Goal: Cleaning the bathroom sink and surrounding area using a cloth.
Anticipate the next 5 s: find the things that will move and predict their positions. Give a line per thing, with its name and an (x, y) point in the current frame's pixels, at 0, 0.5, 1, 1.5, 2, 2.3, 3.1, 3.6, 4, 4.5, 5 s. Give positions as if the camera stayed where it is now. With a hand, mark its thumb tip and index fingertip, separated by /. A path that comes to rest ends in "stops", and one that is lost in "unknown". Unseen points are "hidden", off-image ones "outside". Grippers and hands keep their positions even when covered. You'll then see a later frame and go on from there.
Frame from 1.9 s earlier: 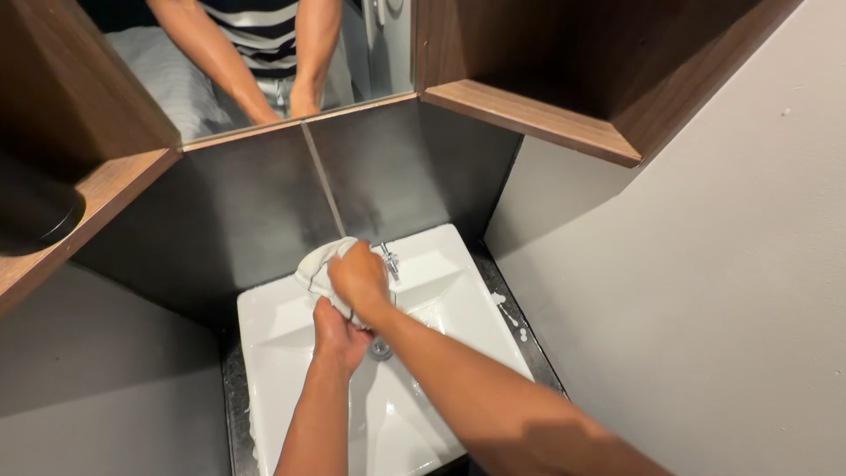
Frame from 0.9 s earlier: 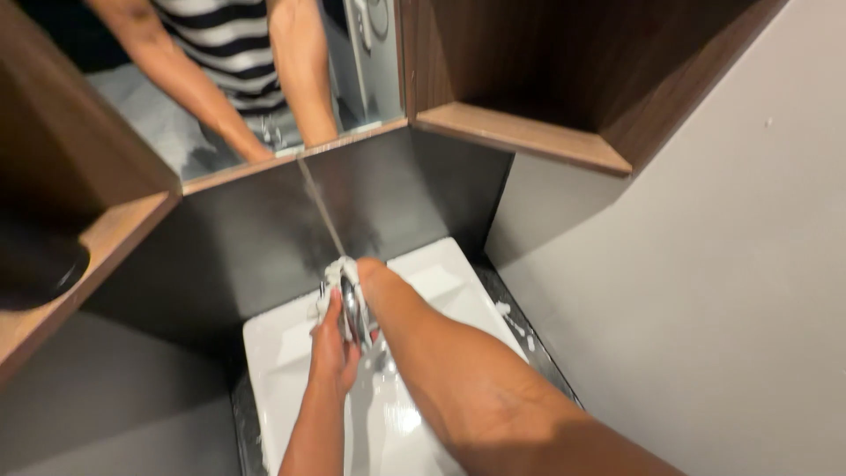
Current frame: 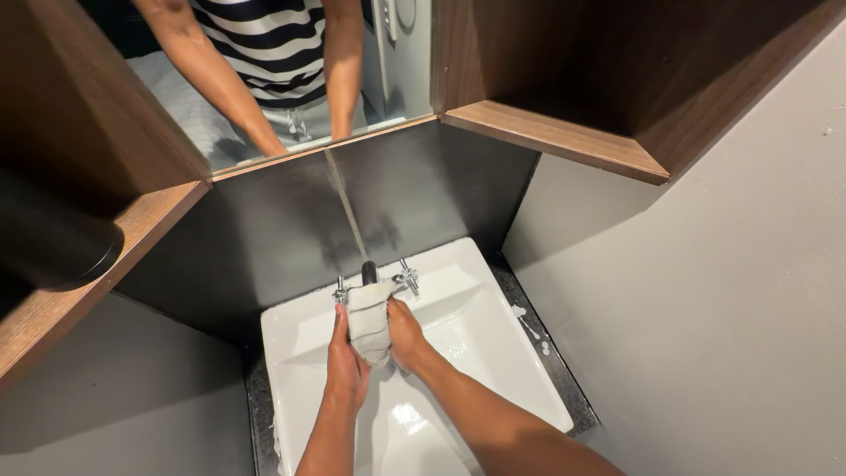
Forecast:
white cloth with dark lines: (370, 320) (373, 331) (396, 286) (381, 338) (343, 312) (341, 299) (331, 306) (340, 271) (344, 302) (337, 316) (327, 296)
left hand: (338, 315)/(358, 299) (337, 321)/(332, 330) (354, 309)/(380, 306) (352, 319)/(368, 317) (331, 313)/(342, 315) (323, 316)/(334, 318) (299, 304)/(311, 295) (324, 288)/(336, 293) (341, 282)/(351, 280) (326, 287)/(336, 288) (295, 261)/(320, 266)
right hand: (388, 294)/(363, 298) (416, 288)/(371, 293) (384, 268)/(395, 299) (398, 308)/(390, 305) (345, 319)/(361, 300) (341, 314)/(348, 292) (327, 309)/(350, 291) (334, 280)/(346, 270) (339, 299)/(353, 289) (356, 291)/(379, 294) (352, 283)/(360, 300)

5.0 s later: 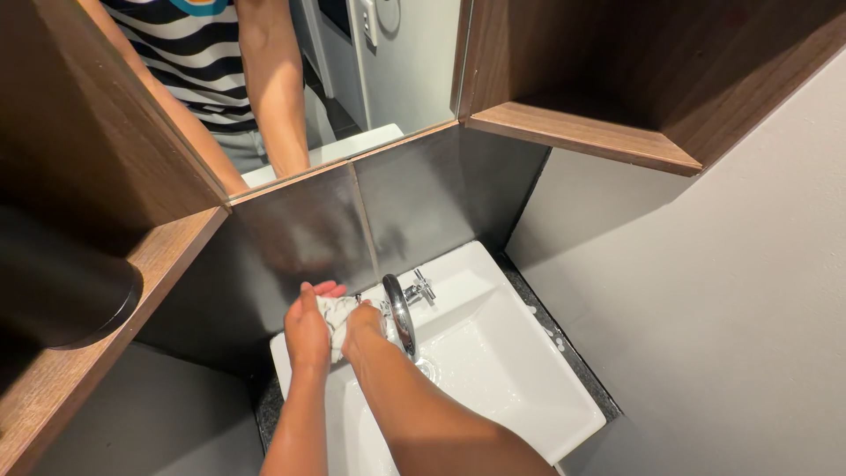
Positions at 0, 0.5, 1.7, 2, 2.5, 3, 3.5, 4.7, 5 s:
white cloth with dark lines: (340, 317) (347, 326) (364, 289) (381, 304) (341, 299) (369, 365) (370, 323) (378, 349) (426, 327)
left hand: (308, 286)/(333, 288) (336, 297)/(349, 315) (350, 331)/(360, 324) (354, 324)/(362, 330) (350, 329)/(357, 323) (346, 332)/(346, 342) (369, 335)/(358, 328) (365, 339)/(373, 338) (397, 348)/(411, 343)
right hand: (364, 301)/(373, 317) (366, 305)/(374, 318) (348, 314)/(357, 303) (350, 314)/(356, 302) (352, 325)/(341, 307) (385, 372)/(381, 344) (373, 294)/(357, 302) (405, 333)/(401, 327) (425, 315)/(424, 303)

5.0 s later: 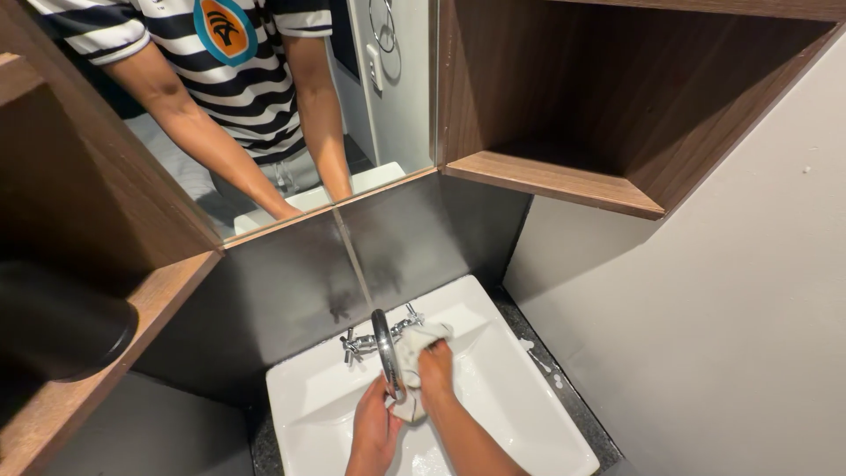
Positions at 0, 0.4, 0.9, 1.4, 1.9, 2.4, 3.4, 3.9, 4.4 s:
white cloth with dark lines: (415, 357) (405, 325) (412, 329) (416, 333) (423, 356) (412, 350) (413, 340) (396, 336) (404, 336)
left hand: (384, 378)/(400, 374) (351, 358)/(366, 352) (364, 361)/(379, 356) (377, 373)/(389, 366) (398, 371)/(408, 366) (393, 369)/(395, 368) (396, 354)/(401, 346) (402, 347)/(409, 343) (409, 346)/(413, 337)
right hand: (414, 345)/(413, 333) (400, 316)/(407, 316) (406, 319)/(409, 317) (401, 331)/(407, 329) (417, 335)/(412, 333) (418, 346)/(414, 338) (385, 324)/(388, 323) (386, 320)/(387, 312) (399, 322)/(394, 317)

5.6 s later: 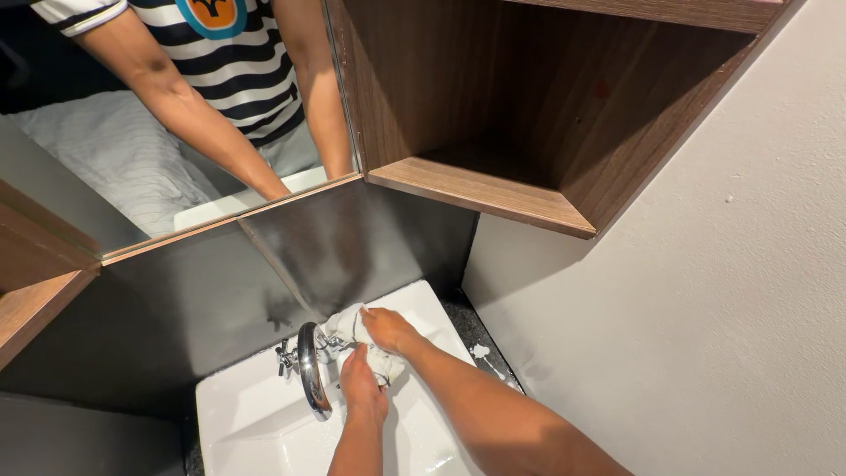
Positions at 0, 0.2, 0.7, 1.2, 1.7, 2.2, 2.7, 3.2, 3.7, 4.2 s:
white cloth with dark lines: (362, 338) (371, 346) (376, 345) (363, 426) (336, 437) (326, 434) (347, 415) (361, 409) (353, 437) (357, 405)
left hand: (361, 344)/(365, 340) (358, 337)/(361, 338) (369, 354)/(365, 356) (300, 361)/(288, 354) (305, 341)/(290, 339) (298, 340)/(301, 359) (319, 376)/(319, 385) (328, 405)/(350, 407) (318, 405)/(345, 411) (335, 403)/(360, 412)
right hand: (362, 312)/(367, 317) (367, 312)/(369, 330) (385, 353)/(371, 345) (356, 406)/(356, 391) (353, 381)/(329, 386) (344, 394)/(331, 393) (368, 379)/(338, 382) (347, 404)/(347, 395) (350, 400)/(339, 397) (354, 400)/(349, 407)

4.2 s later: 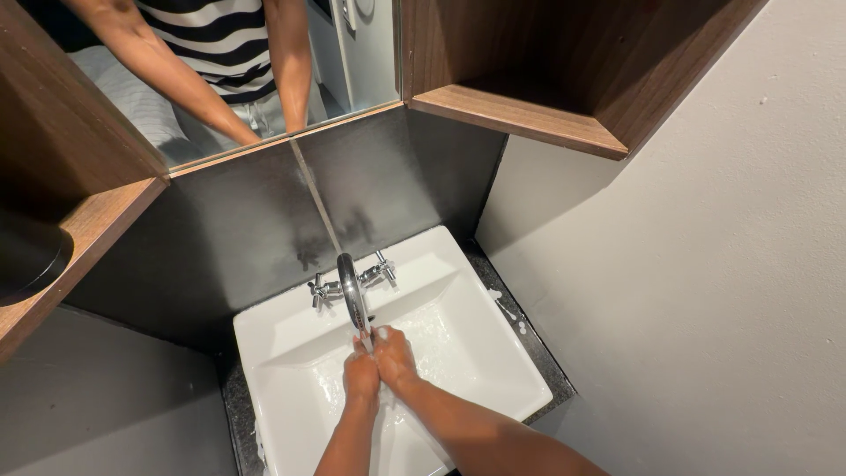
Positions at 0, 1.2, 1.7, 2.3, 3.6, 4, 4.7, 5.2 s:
white cloth with dark lines: (375, 341) (379, 346) (387, 340) (394, 345) (436, 236) (468, 267) (495, 286) (460, 244)
left hand: (355, 340)/(377, 349) (350, 336)/(368, 342) (355, 335)/(379, 331) (379, 325)/(390, 344) (403, 303)/(422, 293) (447, 274)/(457, 267) (488, 294)/(481, 271) (486, 286)/(474, 260)
right hand: (372, 335)/(368, 343) (372, 320)/(367, 333) (371, 335)/(372, 330) (396, 313)/(392, 316) (420, 266)/(418, 241) (473, 256)/(483, 244) (493, 324)/(493, 307) (460, 267)/(449, 246)

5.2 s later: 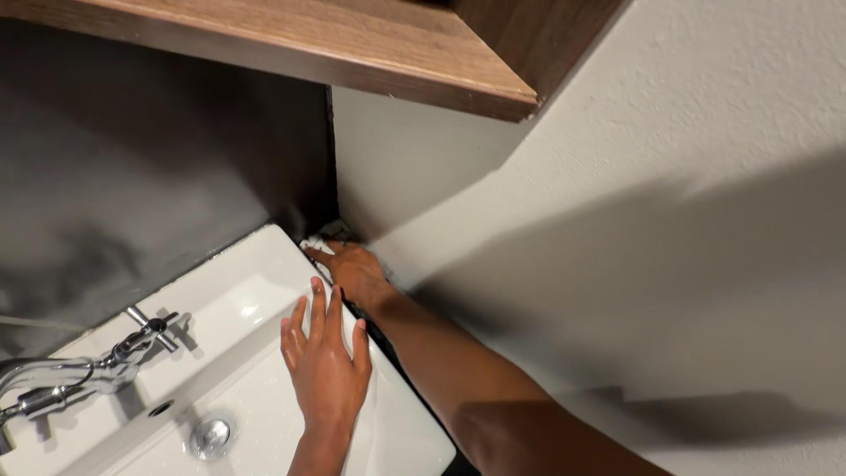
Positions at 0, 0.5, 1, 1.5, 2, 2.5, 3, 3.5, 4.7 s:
white cloth with dark lines: (322, 246) (315, 242) (414, 329) (359, 257) (304, 233) (329, 244) (418, 320) (336, 243) (321, 225)
left hand: (358, 323)/(334, 289) (355, 317)/(327, 283) (417, 373)/(404, 338) (393, 330)/(365, 290) (346, 285)/(315, 248) (352, 290)/(324, 253) (432, 379)/(422, 337) (361, 305)/(320, 264) (348, 288)/(313, 248)
right hand: (329, 278)/(308, 251) (323, 273)/(308, 247) (430, 387)/(418, 348) (357, 286)/(343, 267) (319, 251)/(315, 241) (345, 280)/(331, 261) (428, 376)/(413, 341) (349, 289)/(332, 247) (332, 256)/(318, 232)

